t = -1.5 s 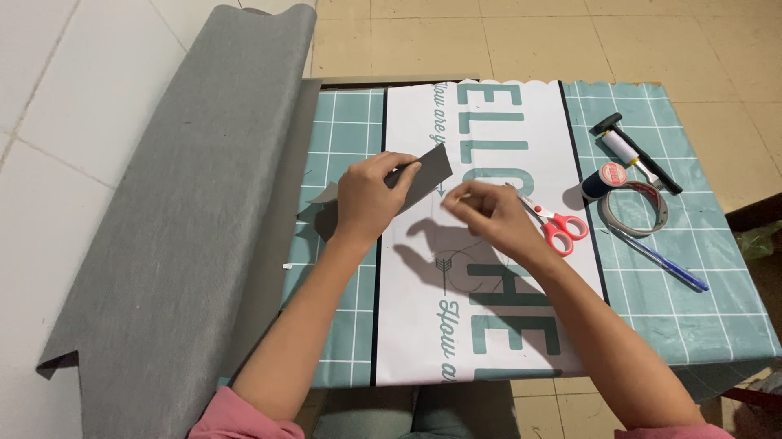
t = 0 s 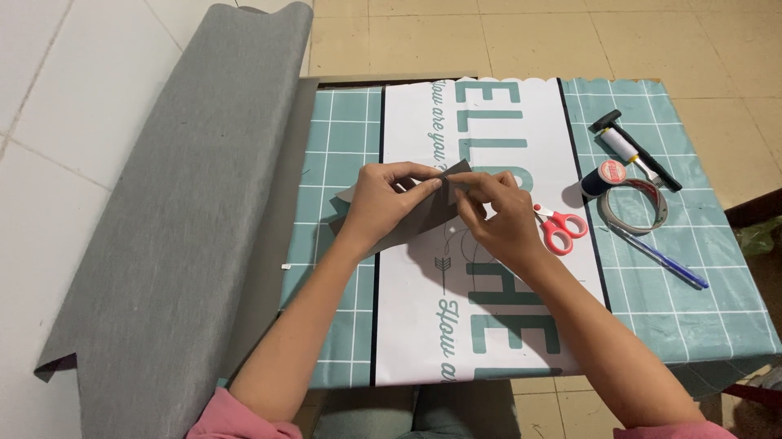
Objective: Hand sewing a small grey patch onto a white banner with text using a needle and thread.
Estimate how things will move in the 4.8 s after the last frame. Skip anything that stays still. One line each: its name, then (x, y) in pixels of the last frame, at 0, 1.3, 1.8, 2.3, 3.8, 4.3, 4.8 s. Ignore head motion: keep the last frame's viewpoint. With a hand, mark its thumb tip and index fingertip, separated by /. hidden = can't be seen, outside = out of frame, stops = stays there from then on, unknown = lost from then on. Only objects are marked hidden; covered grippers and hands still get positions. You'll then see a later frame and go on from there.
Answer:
small grey fabric patch: (418, 195) (423, 200) (424, 202) (421, 197) (427, 205) (427, 207) (425, 211)
needle with black thread: (445, 179) (449, 183) (453, 187) (449, 183) (456, 195) (464, 199) (464, 200)
left hand: (439, 182)/(441, 172) (440, 188)/(442, 185) (449, 193)/(448, 190) (443, 189)/(444, 185) (455, 204)/(457, 197) (456, 210)/(459, 204) (454, 212)/(459, 206)
right hand: (460, 195)/(448, 174) (461, 199)/(450, 174) (464, 197)/(458, 161) (463, 201)/(459, 155) (456, 184)/(454, 193) (468, 179)/(466, 190) (468, 185)/(469, 192)

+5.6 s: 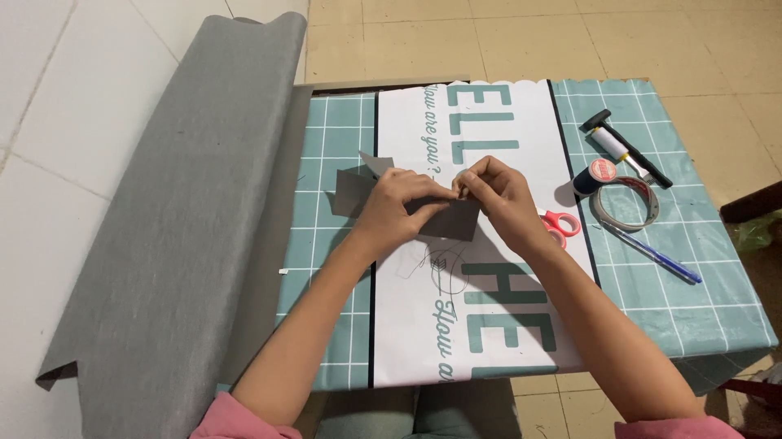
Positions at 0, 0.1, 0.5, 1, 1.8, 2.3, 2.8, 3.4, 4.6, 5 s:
needle with black thread: (461, 195) (461, 195) (459, 197) (469, 189) (500, 175) (454, 191) (453, 190) (516, 144) (470, 171) (494, 155)
left hand: (449, 204)/(458, 196) (448, 205)/(459, 199) (446, 207)/(457, 208) (447, 207)/(462, 206) (448, 206)/(447, 199) (442, 196)/(440, 190) (443, 201)/(440, 194) stops
right hand: (463, 173)/(459, 183) (462, 174)/(460, 182) (459, 179)/(459, 187) (481, 164)/(475, 171) (542, 141)/(537, 142) (464, 193)/(452, 186) (458, 186)/(454, 187) (526, 146)/(521, 145) (480, 170)/(477, 166) (503, 162)/(501, 155)

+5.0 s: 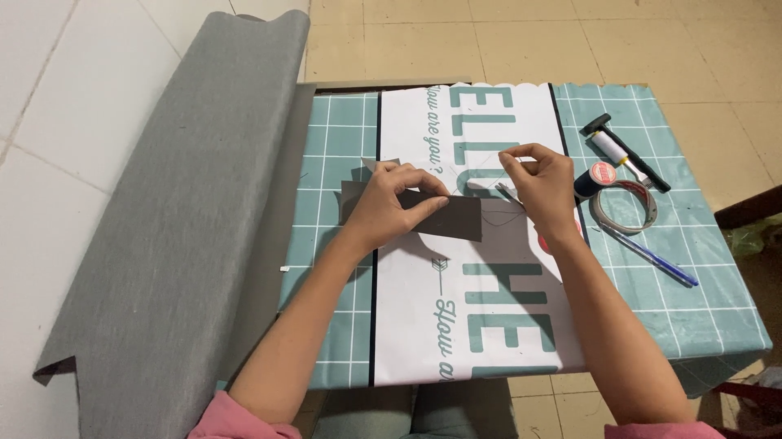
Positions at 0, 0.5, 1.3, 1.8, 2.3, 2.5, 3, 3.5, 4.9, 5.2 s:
needle with black thread: (496, 155) (451, 193) (494, 154) (503, 151) (507, 146) (519, 154) (461, 186) (461, 188) (457, 202) (457, 203)
left hand: (448, 202)/(447, 196) (445, 203)/(446, 195) (440, 193)/(439, 187) (438, 190)/(437, 184) (435, 187)/(434, 183) (441, 189)/(440, 184) (449, 199)/(452, 192) (453, 201)/(453, 193) (450, 209)/(451, 204) (450, 210)/(451, 203)
right hand: (505, 162)/(503, 155) (467, 202)/(459, 193) (506, 154)/(500, 151) (513, 150)/(510, 146) (518, 149)/(515, 142) (568, 144)/(546, 135) (478, 174)/(470, 172) (470, 179)/(466, 183) (467, 190)/(457, 198) (468, 191)/(459, 200)

